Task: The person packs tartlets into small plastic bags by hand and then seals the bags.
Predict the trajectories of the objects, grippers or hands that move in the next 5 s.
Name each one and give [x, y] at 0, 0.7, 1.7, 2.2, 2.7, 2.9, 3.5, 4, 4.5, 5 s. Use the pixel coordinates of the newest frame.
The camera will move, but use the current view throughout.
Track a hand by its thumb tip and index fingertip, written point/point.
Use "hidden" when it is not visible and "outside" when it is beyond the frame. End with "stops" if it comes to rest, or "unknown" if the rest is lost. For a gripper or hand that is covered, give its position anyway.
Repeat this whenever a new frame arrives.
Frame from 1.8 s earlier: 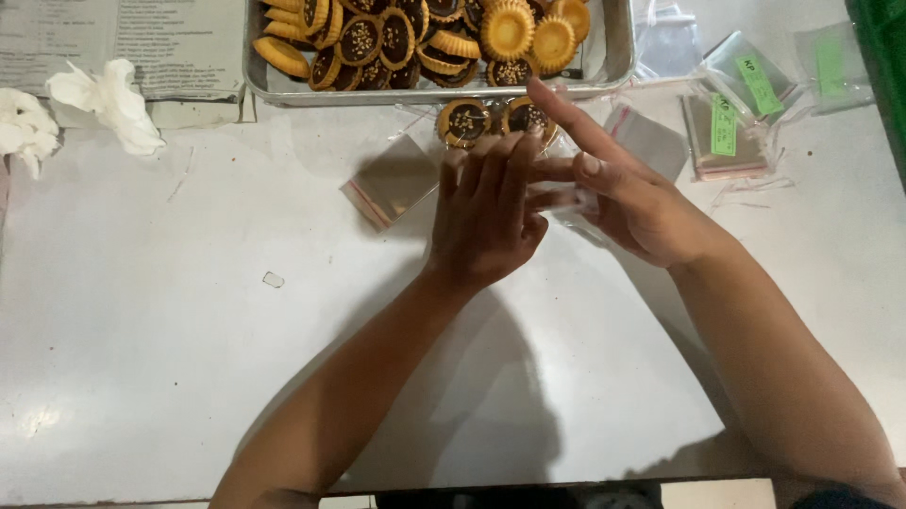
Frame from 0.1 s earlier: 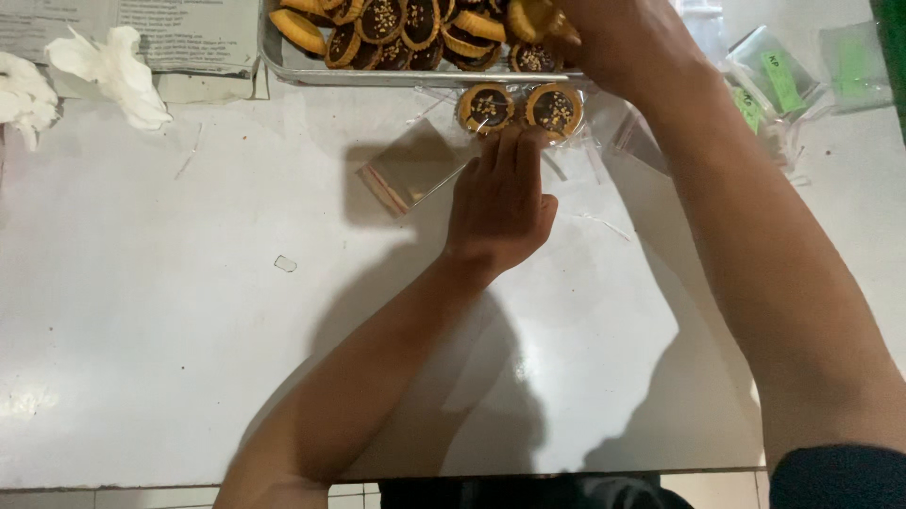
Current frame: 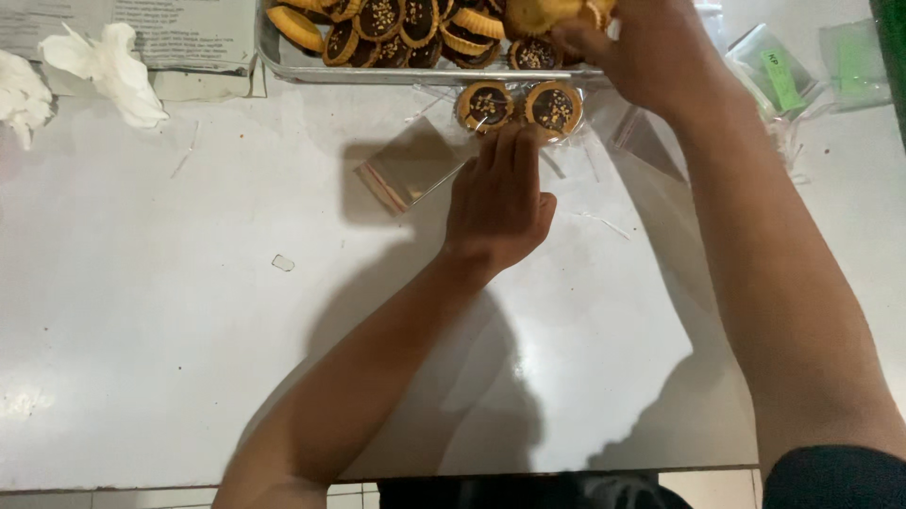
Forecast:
chocolate tartlet with nuts: [555, 9] [597, 161] [554, 192] [585, 192] [566, 198] [565, 198] [568, 203] [568, 194] [541, 171] [545, 173]
small clear plastic bag: [535, 158] [559, 164] [561, 178] [582, 182] [571, 189] [567, 190] [568, 195] [570, 186] [543, 167] [545, 169]
left hand: [532, 196]/[540, 141] [537, 197]/[548, 139] [543, 226]/[605, 187] [584, 204]/[593, 158] [568, 166]/[563, 161] [564, 164]/[558, 163] [562, 179]/[561, 163] [559, 168]/[565, 160] [519, 140]/[529, 135] [525, 141]/[534, 136]
right hand: [574, 27]/outside [634, 136]/[605, 157] [614, 123]/[605, 94] [595, 155]/[598, 157] [599, 150]/[599, 161] [596, 149]/[598, 141] [572, 153]/[576, 148] [625, 125]/[625, 134] [653, 100]/[652, 109] [666, 130]/[679, 99]

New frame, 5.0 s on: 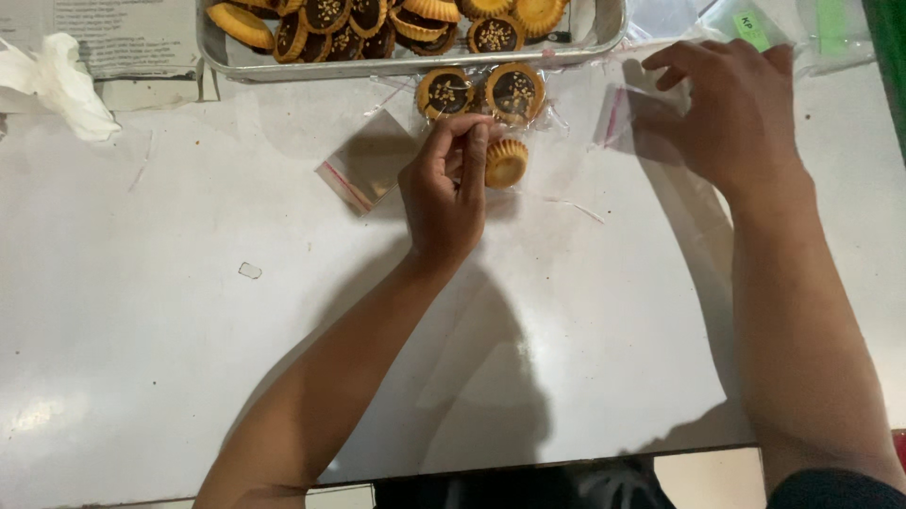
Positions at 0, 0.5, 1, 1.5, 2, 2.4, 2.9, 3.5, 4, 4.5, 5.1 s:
chocolate tartlet with nuts: [504, 161] [506, 160] [501, 151] [517, 147] [519, 147] [511, 154] [516, 150] [515, 162] [515, 170] [521, 171] [491, 124]
small clear plastic bag: [504, 157] [506, 154] [504, 141] [519, 138] [519, 141] [512, 148] [516, 146] [516, 157] [515, 168] [521, 169] [491, 127]
left hand: [479, 129]/[490, 123] [479, 128]/[490, 119] [470, 125]/[481, 114] [497, 135]/[484, 101] [489, 126]/[491, 120] [485, 124]/[486, 122] [485, 126]/[486, 120] [484, 129]/[488, 111] [485, 138]/[484, 135] [516, 149]/[497, 142] [453, 119]/[455, 108]
right hand: [636, 106]/[648, 73] [602, 94]/[609, 75] [537, 132]/[565, 102] [561, 120]/[570, 96] [562, 125]/[558, 94] [542, 130]/[544, 100] [550, 124]/[551, 106] [550, 123]/[550, 114] [556, 141]/[560, 135] [537, 147]/[562, 142] [561, 141]/[561, 128]

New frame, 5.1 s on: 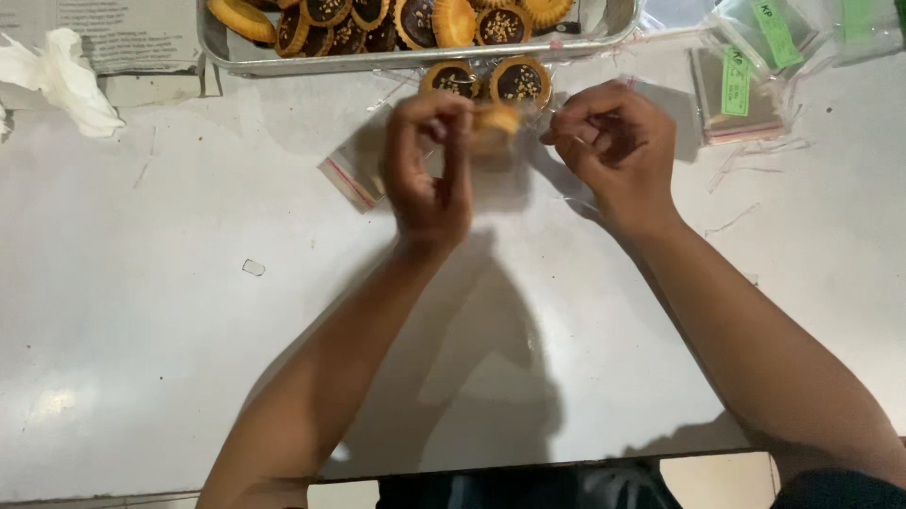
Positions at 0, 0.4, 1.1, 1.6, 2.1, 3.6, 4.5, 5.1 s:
chocolate tartlet with nuts: [493, 122] [437, 83] [468, 92] stops
small clear plastic bag: [493, 124] [440, 85] [468, 95] stops
small clear plastic bag: hidden hidden hidden hidden hidden [653, 100] [485, 97] [532, 87]
wrapped chocolate tartlet: [520, 83] [520, 83] [530, 87] [534, 87] stops
left hand: [454, 116]/[455, 104] [413, 109]/[436, 95] [476, 124]/[469, 106] [463, 119]/[481, 95] [469, 138]/[477, 105] [464, 130]/[468, 119] [508, 163]/[458, 88] [422, 97]/[440, 93]
right hand: [566, 138]/[566, 124] [569, 121]/[564, 110] [531, 137]/[537, 95] [534, 128]/[541, 90] [545, 127]/[550, 84] [659, 126]/[684, 94] [531, 111]/[528, 72] [605, 64]/[599, 35]

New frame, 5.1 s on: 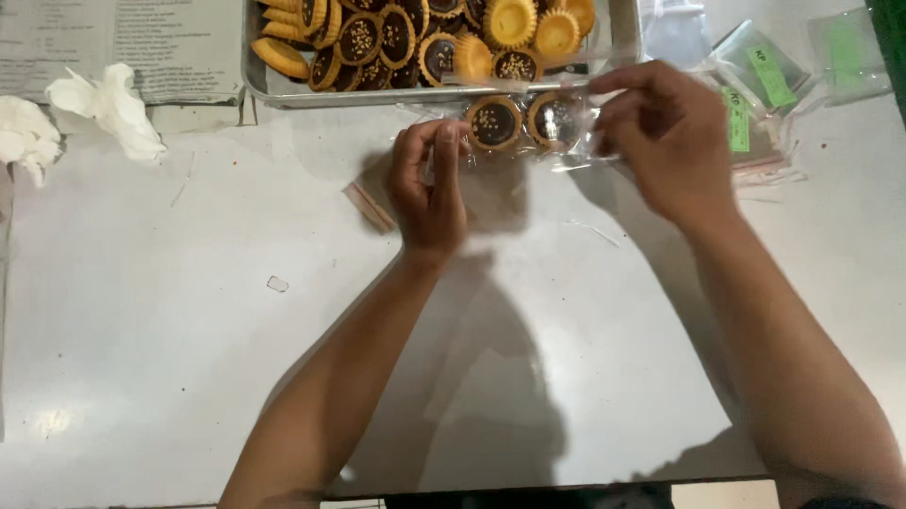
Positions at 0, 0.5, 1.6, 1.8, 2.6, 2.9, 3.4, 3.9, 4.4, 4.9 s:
small clear plastic bag: [545, 124] [547, 129] [540, 150] [543, 151] [546, 153] [542, 142] [542, 138] [538, 147] stops
left hand: [446, 132]/[462, 128] [494, 158]/[499, 162] [510, 162]/[505, 158] [513, 162]/[506, 156] [517, 163]/[513, 156] [508, 156]/[509, 148] [510, 159]/[497, 151] [510, 157]/[495, 156] [514, 162]/[493, 151] [515, 157]/[510, 151]
right hand: [612, 105]/[606, 80] [574, 136]/[581, 70] [532, 167]/[556, 158] [532, 166]/[560, 159] [525, 168]/[536, 148] [534, 148]/[537, 127] [534, 153]/[545, 132] [527, 157]/[555, 155] [529, 152]/[537, 115] [527, 155]/[556, 111]

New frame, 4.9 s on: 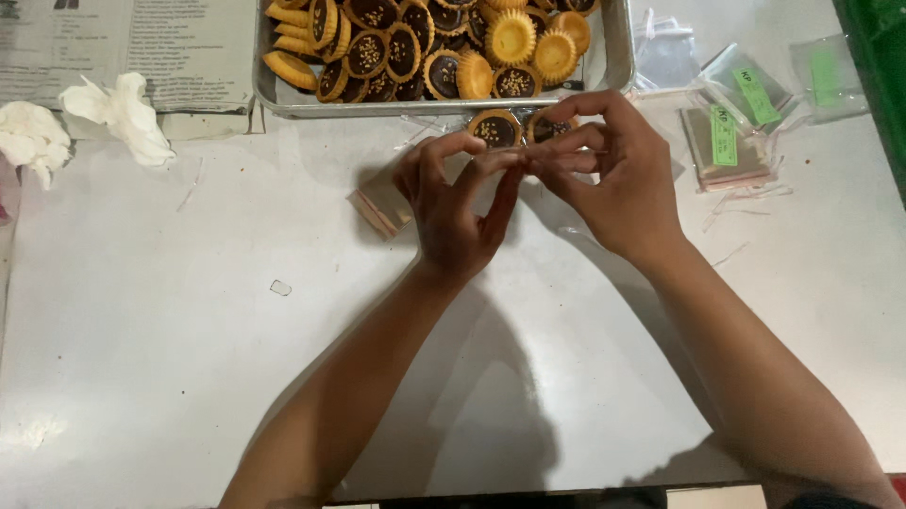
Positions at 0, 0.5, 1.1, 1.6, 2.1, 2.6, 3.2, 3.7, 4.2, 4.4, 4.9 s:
small clear plastic bag: [538, 153] [537, 145] [534, 152] [537, 148] [532, 151] [528, 165] [544, 160] [543, 154] [534, 162] [533, 167] [526, 176]
left hand: [517, 163]/[512, 158] [515, 163]/[499, 157] [504, 162]/[494, 170] [510, 165]/[511, 162] [496, 168]/[493, 176] [487, 175]/[461, 110] [507, 174]/[509, 154] [515, 175]/[521, 143] [509, 169]/[522, 141] [508, 171]/[523, 143] [521, 177]/[534, 153]
right hand: [529, 162]/[557, 119] [537, 150]/[546, 120] [533, 164]/[538, 142] [533, 164]/[537, 156] [534, 167]/[515, 174] [526, 174]/[522, 173] [550, 169]/[529, 163] [532, 170]/[528, 157] [526, 183]/[520, 167] [518, 196]/[511, 182] [520, 216]/[492, 206]

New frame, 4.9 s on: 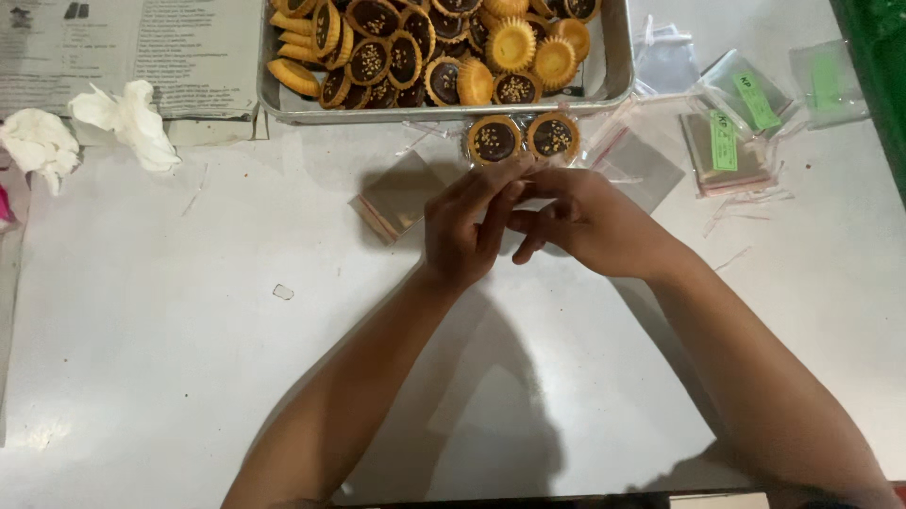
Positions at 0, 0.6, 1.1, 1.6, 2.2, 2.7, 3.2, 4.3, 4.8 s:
small clear plastic bag: [527, 181] [508, 179] [532, 140] [498, 168] [486, 166] [446, 146] [445, 135] [444, 139] [461, 145]
tartlet with fluted golden crust: [510, 44] [510, 44] [510, 44] [510, 44] [510, 44] [510, 44] [508, 49] [480, 165] [478, 160]
left hand: [522, 182]/[534, 159] [491, 177]/[482, 135] [464, 189]/[422, 109] [446, 152]/[469, 116] [418, 132]/[455, 125] [385, 121]/[415, 110] [386, 117]/[418, 109] [383, 123]/[420, 112] [405, 121]/[442, 114]
right hand: [520, 221]/[493, 211] [519, 225]/[488, 162] [498, 233]/[494, 117] [472, 245]/[458, 154] [468, 248]/[451, 162] [539, 47]/[544, 15] [526, 74]/[512, 13] [495, 164]/[497, 150] [493, 162]/[500, 147]

